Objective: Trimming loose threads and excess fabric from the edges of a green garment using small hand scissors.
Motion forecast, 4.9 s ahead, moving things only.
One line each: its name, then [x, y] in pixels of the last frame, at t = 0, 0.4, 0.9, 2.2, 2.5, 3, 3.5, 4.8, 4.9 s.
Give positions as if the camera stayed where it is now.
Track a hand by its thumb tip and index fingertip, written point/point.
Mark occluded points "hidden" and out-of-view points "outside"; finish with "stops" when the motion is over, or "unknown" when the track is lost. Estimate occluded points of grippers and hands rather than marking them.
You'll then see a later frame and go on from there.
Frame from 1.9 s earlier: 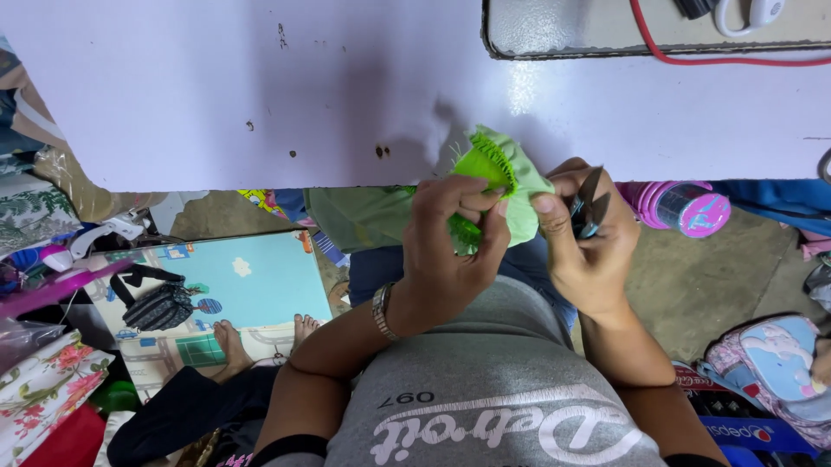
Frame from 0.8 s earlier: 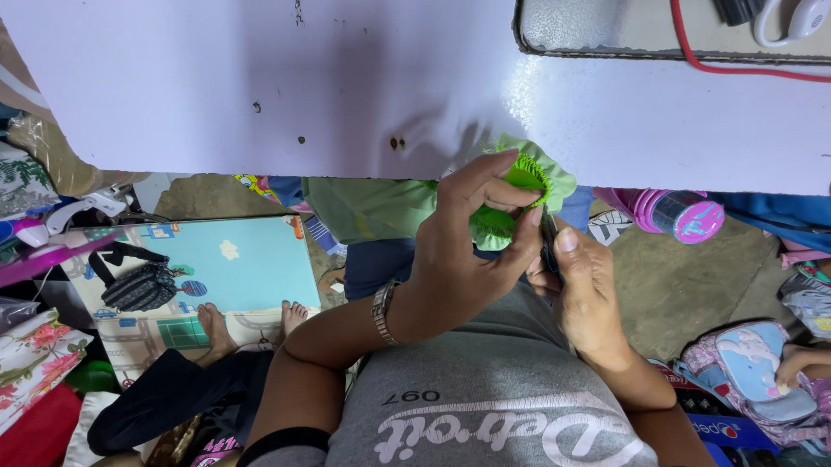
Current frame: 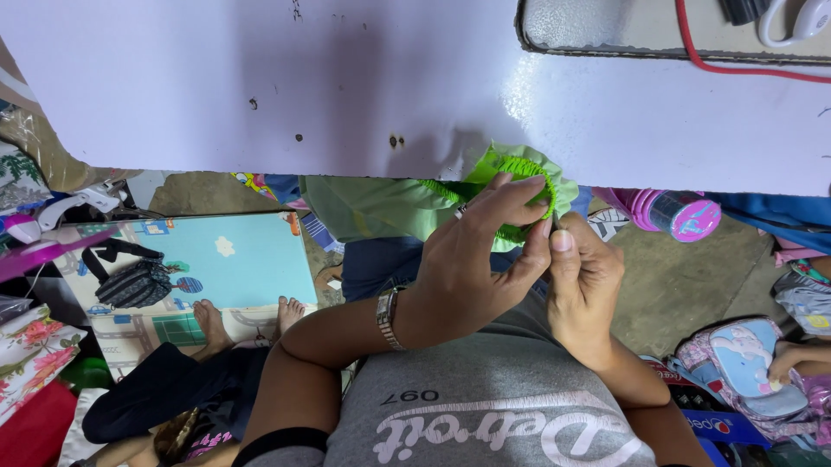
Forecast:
green garment with elastic edge: [522, 171] [524, 170] [529, 179] [556, 210] [564, 208] [556, 204] [552, 203] [539, 255] [544, 257]
small blue-handled thread snips: [556, 226] [557, 223] [607, 211] [641, 198] [582, 265] [558, 239] [555, 238] [675, 207] [657, 215]
left hand: [550, 225]/[532, 190] [547, 225]/[530, 187] [536, 211]/[520, 159] [553, 208]/[566, 198] [548, 196]/[557, 188] [551, 201]/[559, 187] [541, 206]/[546, 194] [559, 203]/[548, 189] [562, 199]/[554, 197]
right hand: [562, 233]/[560, 271] [563, 231]/[562, 272] [554, 197]/[555, 205] [598, 198]/[594, 212] [611, 266]/[560, 293] [572, 236]/[553, 267] [570, 234]/[555, 270] [656, 214]/[639, 195] [643, 217]/[624, 196]

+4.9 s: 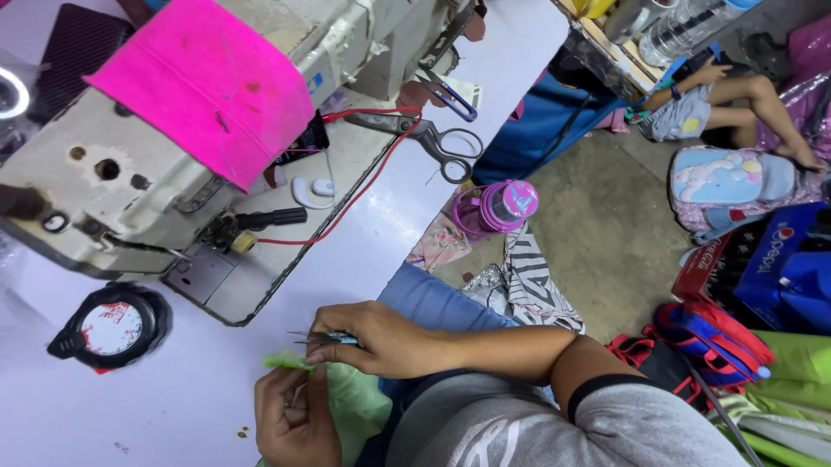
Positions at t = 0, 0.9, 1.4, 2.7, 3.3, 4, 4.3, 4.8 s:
green garment with elastic edge: [351, 400] [323, 352] [282, 368] [275, 373] [279, 381] [311, 372] [292, 371] [267, 377]
small blue-handled thread snips: [331, 339] [337, 303] [329, 368] [347, 359] [330, 325] [335, 312] [332, 323] [335, 362]
left hand: [317, 368]/[312, 373] [318, 363]/[311, 356] [292, 382]/[283, 374] [282, 384]/[287, 387] [278, 388]/[272, 377] [274, 387]/[281, 381] [284, 379]/[281, 371] [276, 384]/[269, 383]
right hand: [312, 357]/[310, 350] [314, 319]/[321, 320] [328, 372]/[348, 389] [331, 366]/[352, 372] [317, 356]/[323, 340] [313, 329]/[320, 331] [310, 325]/[329, 332] [335, 361]/[356, 388]

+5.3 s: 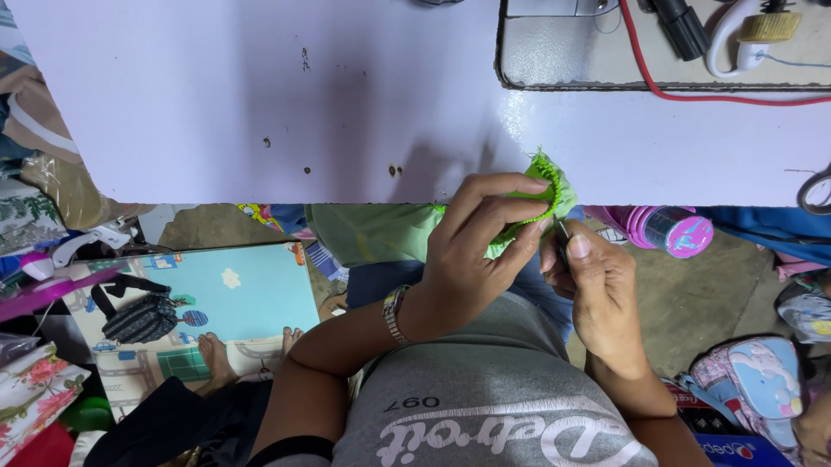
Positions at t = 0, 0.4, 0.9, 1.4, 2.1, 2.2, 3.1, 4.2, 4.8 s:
small blue-handled thread snips: [561, 236] [564, 229] [562, 228] [620, 214] [606, 226] [610, 227] [550, 242] [545, 224] [577, 240]
left hand: [544, 208]/[548, 202] [537, 211]/[552, 206] [534, 212]/[562, 202] [544, 214]/[553, 204] [526, 202]/[527, 213] [523, 203]/[523, 217] [529, 210]/[530, 201] [524, 216]/[532, 214] [527, 214]/[534, 203]
right hand: [576, 236]/[539, 266] [574, 233]/[537, 261] [567, 228]/[550, 263] [606, 228]/[575, 210] [557, 203]/[565, 209] [563, 204]/[567, 207] [574, 227]/[514, 257] [550, 227]/[544, 247] [578, 239]/[567, 261]

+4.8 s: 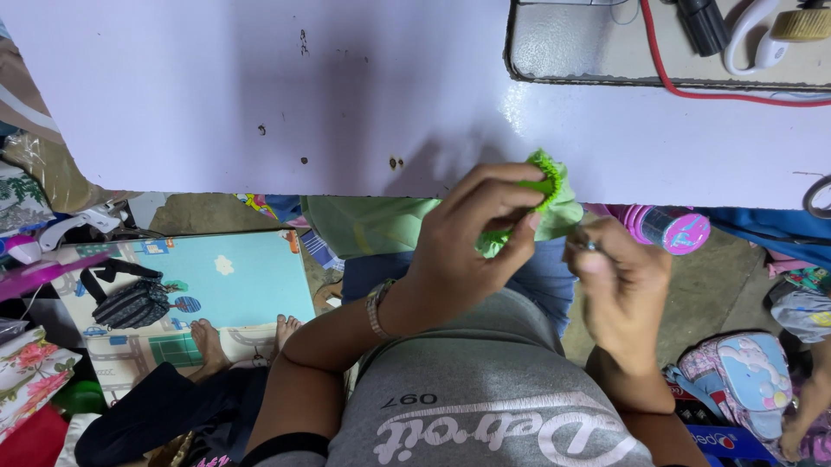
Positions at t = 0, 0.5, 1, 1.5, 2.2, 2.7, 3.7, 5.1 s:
green garment with elastic edge: [552, 195] [553, 205] [557, 212] [562, 192] [552, 186] [553, 194] [556, 225] [542, 196]
small blue-handled thread snips: [584, 241] [626, 212] [620, 181] [563, 235] [565, 227] [600, 252] [637, 208] [604, 232]
left hand: [535, 214]/[542, 203] [541, 200]/[542, 198] [548, 205]/[551, 197] [547, 215]/[554, 198] [545, 215]/[551, 208] [548, 215]/[550, 205] [541, 200]/[542, 195] [524, 173]/[519, 182]
right hand: [586, 240]/[572, 261] [569, 196]/[573, 204] [583, 174]/[581, 188] [563, 246]/[553, 259] [566, 233]/[559, 262] [604, 250]/[577, 266] [581, 197]/[575, 198] [548, 216]/[553, 219]

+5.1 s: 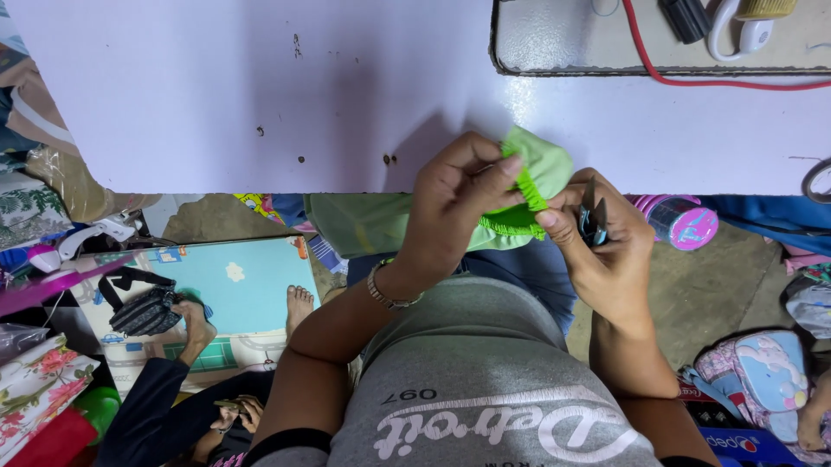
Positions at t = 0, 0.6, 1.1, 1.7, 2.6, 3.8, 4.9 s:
green garment with elastic edge: [530, 184] [525, 173] [526, 178] [521, 174] [522, 179] [533, 155] [503, 218]
small blue-handled thread snips: [592, 218] [618, 242] [605, 237] [616, 213] [598, 203] [602, 167] [601, 223]
left hand: [509, 160]/[506, 171] [536, 196]/[531, 191] [541, 199]/[532, 198] [532, 185]/[522, 188] [531, 181]/[529, 174] [528, 174]/[567, 156] [524, 169]/[525, 136]
right hand: [536, 204]/[543, 207] [568, 204]/[571, 208] [562, 196]/[564, 208] [564, 197]/[572, 193] [545, 181]/[556, 192] [569, 180]/[562, 200] [554, 206]/[537, 217]

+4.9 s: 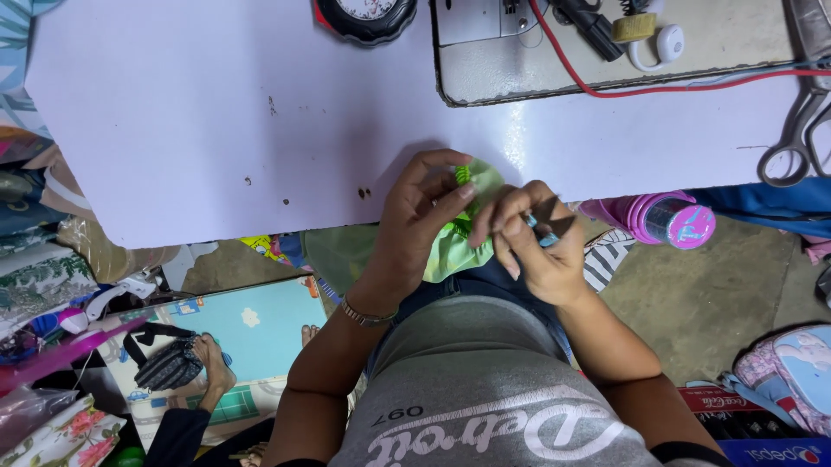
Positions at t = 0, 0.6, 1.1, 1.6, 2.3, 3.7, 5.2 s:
green garment with elastic edge: [461, 233] [473, 225] [466, 230] [441, 218] [466, 243] [450, 239] [275, 244]
small blue-handled thread snips: [541, 227] [533, 233] [539, 221] [534, 252] [530, 167] [567, 74] hidden
left hand: [471, 187]/[470, 158] [467, 185]/[430, 181] [474, 185]/[474, 180] [415, 143]/[421, 151] [464, 221]/[472, 165] [440, 239]/[439, 205] unknown
right hand: [502, 217]/[491, 229] [493, 223]/[488, 238] [503, 210]/[494, 221] [501, 233]/[495, 243] [498, 170]/[497, 160] [529, 133]/[536, 114] [548, 152]/[536, 155]

